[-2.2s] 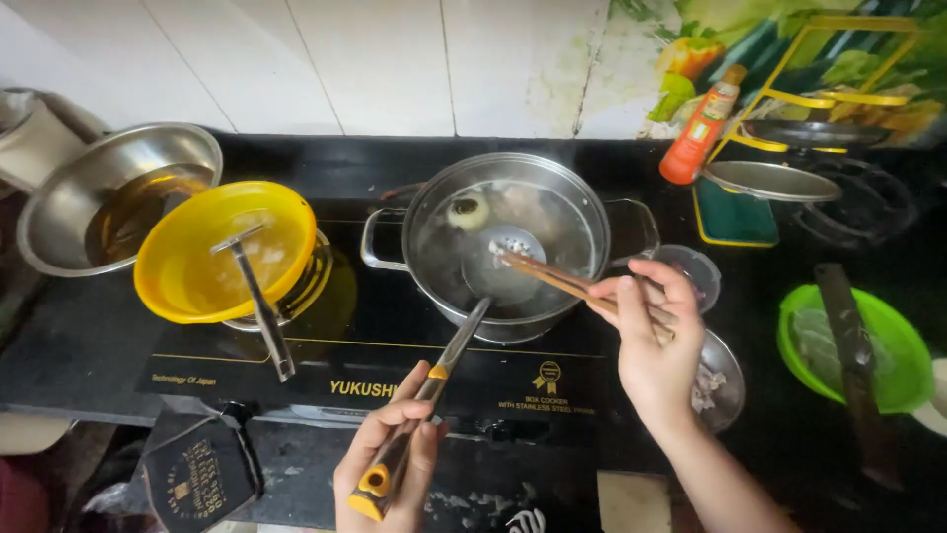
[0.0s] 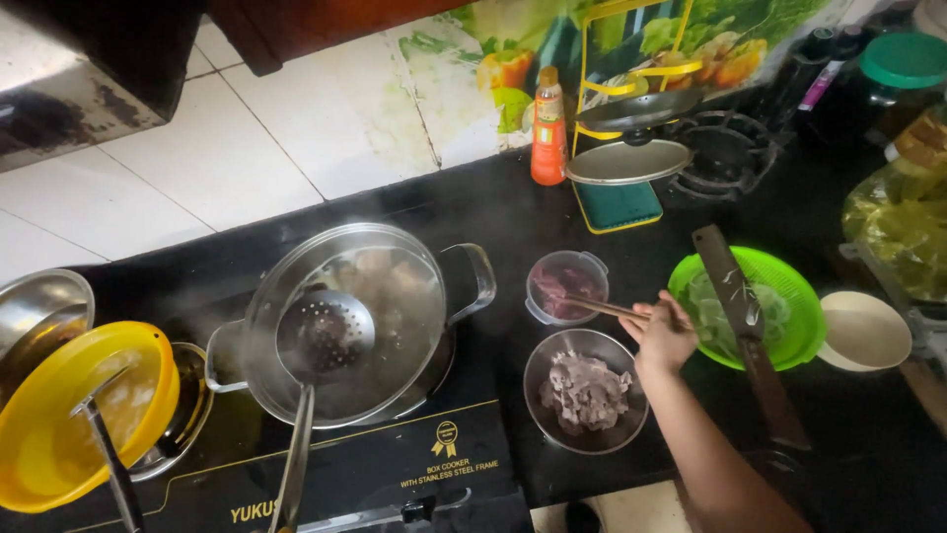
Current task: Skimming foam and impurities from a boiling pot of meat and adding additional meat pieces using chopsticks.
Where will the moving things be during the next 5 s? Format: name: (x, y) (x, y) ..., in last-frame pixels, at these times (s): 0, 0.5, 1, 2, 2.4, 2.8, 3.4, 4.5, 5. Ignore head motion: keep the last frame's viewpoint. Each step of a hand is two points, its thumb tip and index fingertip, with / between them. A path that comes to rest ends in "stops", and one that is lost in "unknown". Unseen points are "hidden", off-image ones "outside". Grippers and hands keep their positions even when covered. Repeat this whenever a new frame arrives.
metal skimmer with yellow-trimmed handle: hidden hidden (314, 449) outside outside outside stops
pair of wooden chopsticks: (618, 311) (638, 301) (620, 249) (368, 424) (385, 410) (390, 411) (382, 398) (363, 423) (368, 421)
clump of sliced meat: (556, 295) (565, 276) (504, 204) (287, 411) (304, 402) (306, 388) (301, 394) (282, 414) (298, 406)
right hand: (663, 303)/(666, 290) (693, 299)/(694, 290) (697, 243)/(701, 219) (387, 411)/(377, 396) (405, 388)/(398, 374) (410, 388)/(403, 374) (398, 380)/(387, 369) (380, 407)/(370, 391) (375, 414)/(361, 402)

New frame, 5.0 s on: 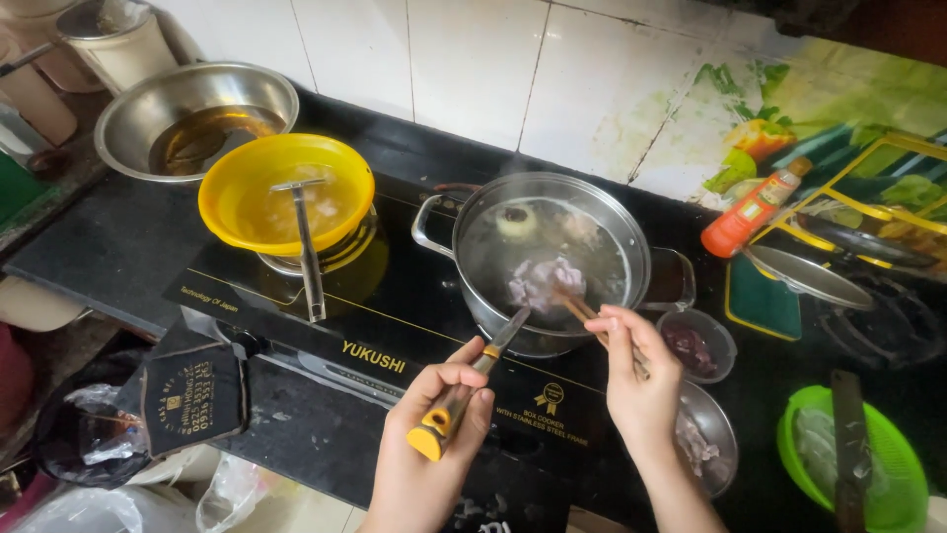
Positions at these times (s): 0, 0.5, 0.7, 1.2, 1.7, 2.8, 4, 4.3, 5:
pair of wooden chopsticks: (601, 329) (595, 328) (595, 329) (603, 330) (606, 329) (592, 343) (609, 340) (616, 340) (637, 336)
right hand: (615, 326)/(601, 311) (616, 324)/(602, 311) (618, 326)/(604, 312) (629, 326)/(617, 312) (633, 325)/(621, 312) (610, 340)/(601, 323) (648, 329)/(640, 315) (651, 330)/(642, 315) (686, 330)/(681, 318)

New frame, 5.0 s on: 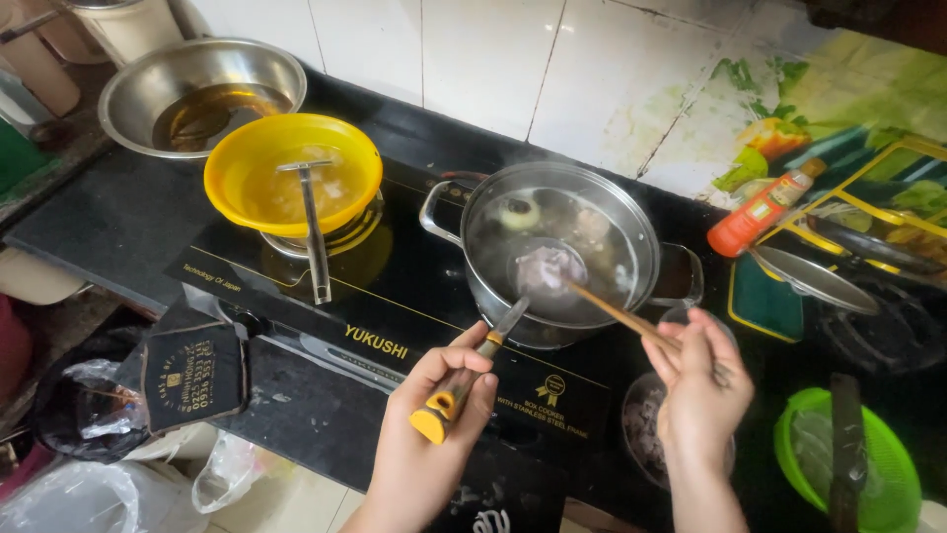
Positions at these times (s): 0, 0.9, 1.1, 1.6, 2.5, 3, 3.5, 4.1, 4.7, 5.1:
pair of wooden chopsticks: (645, 330) (627, 335) (630, 334) (644, 327) (631, 344) (635, 334) (643, 332) (602, 322) (616, 309) (617, 320)
right hand: (696, 327)/(691, 314) (668, 330)/(662, 313) (672, 329)/(665, 313) (694, 322)/(685, 309) (656, 337)/(645, 321) (651, 332)/(642, 311) (677, 329)/(666, 310) (620, 320)/(608, 301) (643, 306)/(630, 290) (636, 314)/(625, 297)

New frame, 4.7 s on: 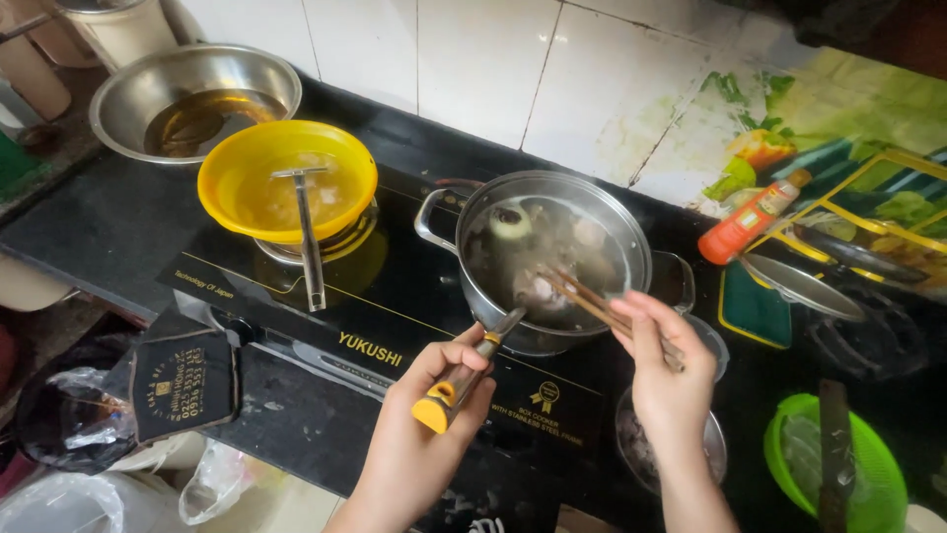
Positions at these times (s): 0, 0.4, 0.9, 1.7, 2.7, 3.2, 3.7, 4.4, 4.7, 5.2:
pair of wooden chopsticks: (611, 317) (612, 327) (618, 330) (627, 329) (657, 304) (591, 307) (603, 316) (697, 294) (706, 360) (788, 497)
clump of sliced meat: (543, 287) (550, 285) (543, 286) (545, 287) (539, 278) (532, 283) (533, 286) (538, 286) (554, 283) (584, 282)
small meat slice: hidden hidden hidden hidden hidden (523, 261) (533, 277) (580, 197) (606, 284) (704, 440)
right hand: (638, 313)/(624, 297) (631, 321)/(619, 304) (642, 323)/(629, 310) (652, 325)/(639, 308) (726, 309)/(735, 298) (616, 304)/(617, 290) (631, 307)/(633, 297) (775, 310)/(793, 303) (768, 370)/(775, 364) (819, 494)/(819, 482)

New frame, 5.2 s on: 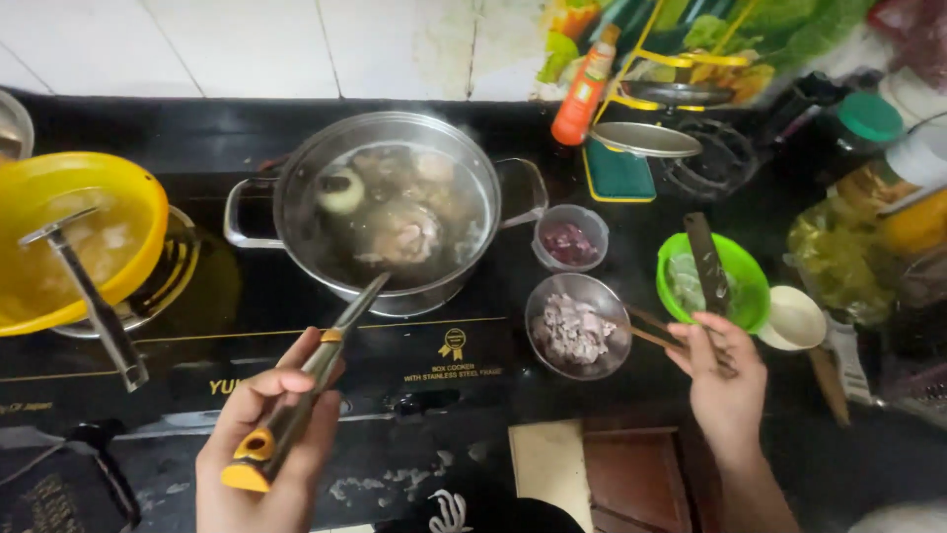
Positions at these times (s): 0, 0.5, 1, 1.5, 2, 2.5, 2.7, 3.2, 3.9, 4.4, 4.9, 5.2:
metal skimmer with yellow-trimmed handle: (349, 317) (342, 317) (329, 319) stops
pair of wooden chopsticks: (673, 342) (532, 270) (460, 255) (450, 267) (451, 265) (487, 229) (503, 248) (675, 319) (667, 264) (466, 260) stops
clump of sliced meat: (404, 238) (386, 237) (359, 234) (368, 231) (362, 228) (379, 236) (375, 240) (401, 237) (398, 237) (375, 237) (362, 237) (355, 240)
small meat slice: hidden hidden hidden hidden (363, 237) (368, 205) (390, 227) (607, 290) hidden hidden hidden hidden
left hand: (333, 400)/(315, 390) (338, 405)/(320, 397) (327, 410)/(312, 403) (332, 407)/(317, 394) (330, 405)/(313, 390) (328, 404)/(308, 391) (319, 403)/(303, 396) (315, 409)/(292, 401) (317, 413)/(297, 407) (316, 416)/(306, 408) stops
right hand: (694, 329)/(692, 318) (587, 261)/(580, 252) (487, 235)/(483, 224) (466, 253)/(460, 242) (475, 252)/(470, 238) (552, 207)/(555, 192) (561, 228)/(564, 213) (724, 306)/(730, 292) (720, 253)/(719, 248) (485, 243)/(476, 232) (494, 237)/(487, 227) (501, 235)/(492, 223)

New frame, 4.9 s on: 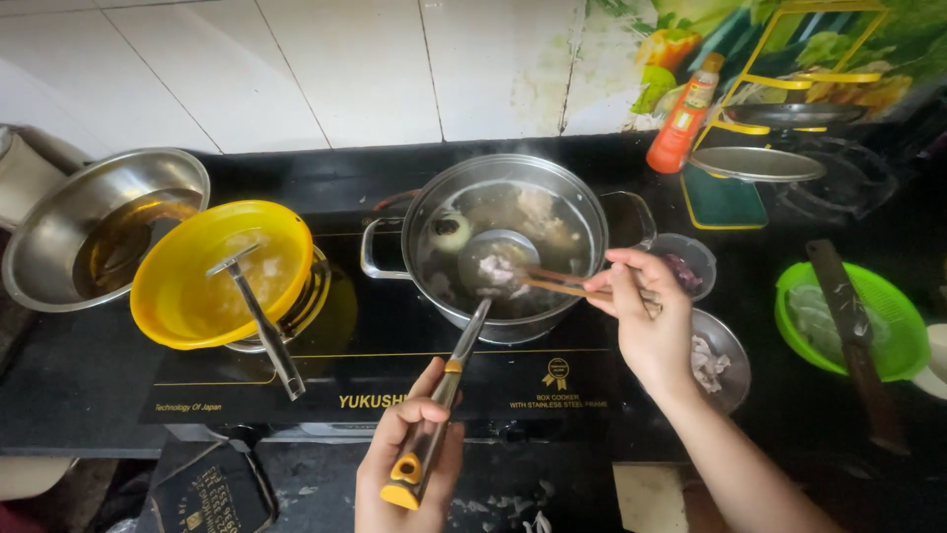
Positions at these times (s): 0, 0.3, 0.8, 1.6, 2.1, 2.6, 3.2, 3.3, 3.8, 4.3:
pair of wooden chopsticks: (586, 289) (588, 286) (628, 253) (638, 281) (855, 358) (854, 362) (576, 294) (571, 293) (641, 279) (808, 350)
clump of sliced meat: (500, 272) (496, 276) (505, 219) (521, 242) (752, 295) (696, 362) stops
left hand: (458, 430)/(452, 418) (460, 428)/(452, 418) (461, 431)/(453, 421) (458, 435)/(447, 422) (456, 435)/(440, 428) (454, 434)/(441, 422) (462, 446)/(459, 448) (455, 446)/(456, 451) (465, 476)/(458, 519) (470, 494)/(460, 530)
right hand: (613, 271)/(605, 261) (622, 270)/(611, 257) (693, 239)/(686, 225) (693, 277)/(686, 266) outside (910, 347)/(896, 343) (608, 278)/(594, 269) (600, 277)/(590, 267) (699, 269)/(690, 259) (887, 363)/(878, 353)

